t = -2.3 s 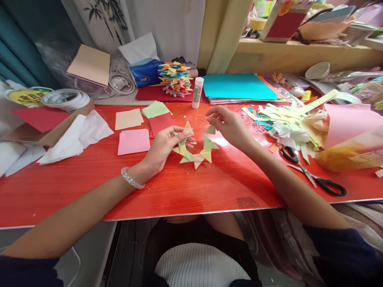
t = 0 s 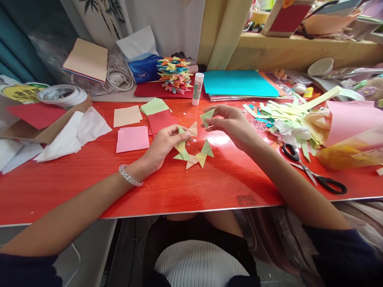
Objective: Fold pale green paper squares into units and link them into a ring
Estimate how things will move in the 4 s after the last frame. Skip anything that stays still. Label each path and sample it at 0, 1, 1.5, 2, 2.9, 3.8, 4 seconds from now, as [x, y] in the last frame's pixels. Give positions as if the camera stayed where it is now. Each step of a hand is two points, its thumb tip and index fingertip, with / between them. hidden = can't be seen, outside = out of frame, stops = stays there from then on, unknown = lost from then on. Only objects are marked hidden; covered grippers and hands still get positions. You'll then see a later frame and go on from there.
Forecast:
green and peach origami star ring: [193, 151] [194, 145] [194, 145] [189, 145] [193, 141] [190, 133] [190, 133]
left hand: [193, 133]/[191, 134] [190, 131]/[187, 130] [190, 130]/[186, 130] [190, 125]/[190, 126] [195, 135]/[192, 128] [196, 134]/[188, 133] [195, 133]/[188, 133]
right hand: [206, 119]/[204, 112] [208, 119]/[203, 106] [211, 120]/[202, 113] [201, 120]/[203, 127] [202, 120]/[201, 116] [203, 129]/[199, 125] [203, 129]/[199, 128]

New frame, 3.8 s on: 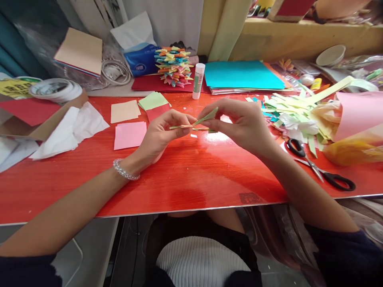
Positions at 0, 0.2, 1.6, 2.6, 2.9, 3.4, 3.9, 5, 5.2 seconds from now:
green and peach origami star ring: [190, 128] [190, 128] [190, 128] [195, 139] [194, 141] [194, 141] [193, 140] [197, 133] [196, 135]
folded pale green paper unit: [208, 117] [210, 118] [209, 128] [205, 115] [202, 119] [201, 119] [201, 119] [187, 116] [187, 116]
left hand: [197, 129]/[188, 128] [195, 128]/[188, 128] [195, 126]/[187, 126] [192, 122]/[192, 120] [193, 123]/[195, 126] [195, 122]/[195, 129] [195, 122]/[194, 130] [188, 119]/[189, 116] [188, 120]/[190, 118]
right hand: [205, 123]/[200, 119] [204, 124]/[200, 122] [207, 129]/[196, 132] [200, 118]/[198, 126] [195, 121]/[196, 124] [195, 119]/[196, 126] [192, 123]/[199, 129] [199, 119]/[200, 117] [199, 120]/[198, 118]

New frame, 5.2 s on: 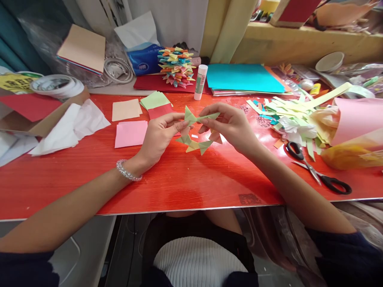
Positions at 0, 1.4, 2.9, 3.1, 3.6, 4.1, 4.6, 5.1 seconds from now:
green and peach origami star ring: [198, 135] [202, 130] [198, 147] [200, 131] [195, 119] [196, 137] [196, 142] [193, 144]
folded pale green paper unit: [190, 116] [195, 127] [198, 127] [187, 117] hidden hidden hidden hidden
left hand: [190, 120]/[192, 118] [191, 132]/[195, 125] [202, 132]/[203, 130] [188, 119]/[189, 120] [174, 102]/[170, 100] [192, 123]/[190, 119] [193, 126]/[191, 125] [192, 124]/[191, 126]
right hand: [201, 121]/[200, 119] [217, 126]/[202, 129] [203, 125]/[204, 129] [217, 103]/[212, 102] [203, 121]/[203, 122] [202, 125]/[200, 120] [200, 128]/[196, 126] [198, 133]/[194, 120]

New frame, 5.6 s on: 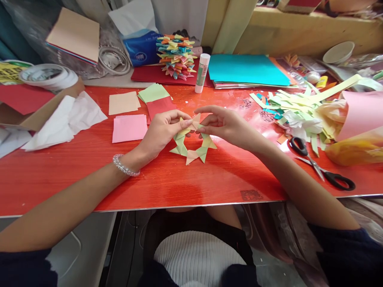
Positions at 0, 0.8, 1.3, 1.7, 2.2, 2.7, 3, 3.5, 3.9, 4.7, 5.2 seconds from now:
green and peach origami star ring: [194, 141] [199, 122] [199, 122] [199, 122] [199, 122] [198, 123] [198, 122] [198, 121] [195, 122] [195, 123] [197, 125]
left hand: [195, 121]/[193, 122] [195, 118]/[192, 116] [191, 118]/[190, 116] [190, 117]/[189, 115] [190, 118]/[190, 115] [194, 120]/[191, 118] [193, 120]/[189, 119] [192, 124]/[192, 120] [191, 126]/[195, 120] stops
right hand: [198, 129]/[194, 114] [208, 117]/[200, 115] [209, 118]/[200, 117] [210, 117]/[200, 116] [209, 117]/[201, 115] [208, 119]/[199, 120] [212, 119]/[195, 116] [213, 118]/[198, 117] [211, 120]/[198, 121] stops

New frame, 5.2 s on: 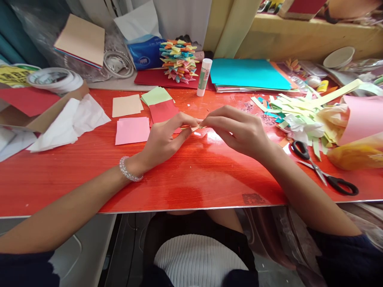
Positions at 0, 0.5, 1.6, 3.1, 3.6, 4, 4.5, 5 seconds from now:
left hand: [193, 131]/[198, 125] [195, 131]/[199, 124] [197, 129]/[196, 124] [197, 129]/[195, 123] [195, 133]/[195, 130] [194, 134]/[198, 131] [194, 134]/[198, 131] [195, 135]/[201, 134]

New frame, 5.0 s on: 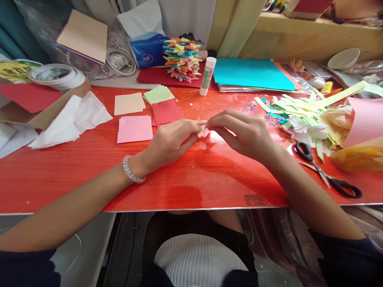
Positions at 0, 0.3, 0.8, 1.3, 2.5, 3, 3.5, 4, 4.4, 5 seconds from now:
left hand: [199, 135]/[204, 133] [197, 134]/[205, 132] [205, 127]/[204, 123] [202, 123]/[203, 122] [204, 128]/[198, 121] [206, 129]/[201, 123] [201, 132]/[207, 128] [200, 131]/[205, 127] [203, 128]/[202, 122] [199, 133]/[208, 127]
right hand: [217, 126]/[207, 131] [216, 127]/[205, 131] [215, 125]/[209, 115] [219, 124]/[209, 114] [222, 127]/[210, 122] [220, 129]/[210, 124] [222, 130]/[207, 125] [221, 127]/[206, 116] [218, 126]/[206, 109] [219, 132]/[205, 121]

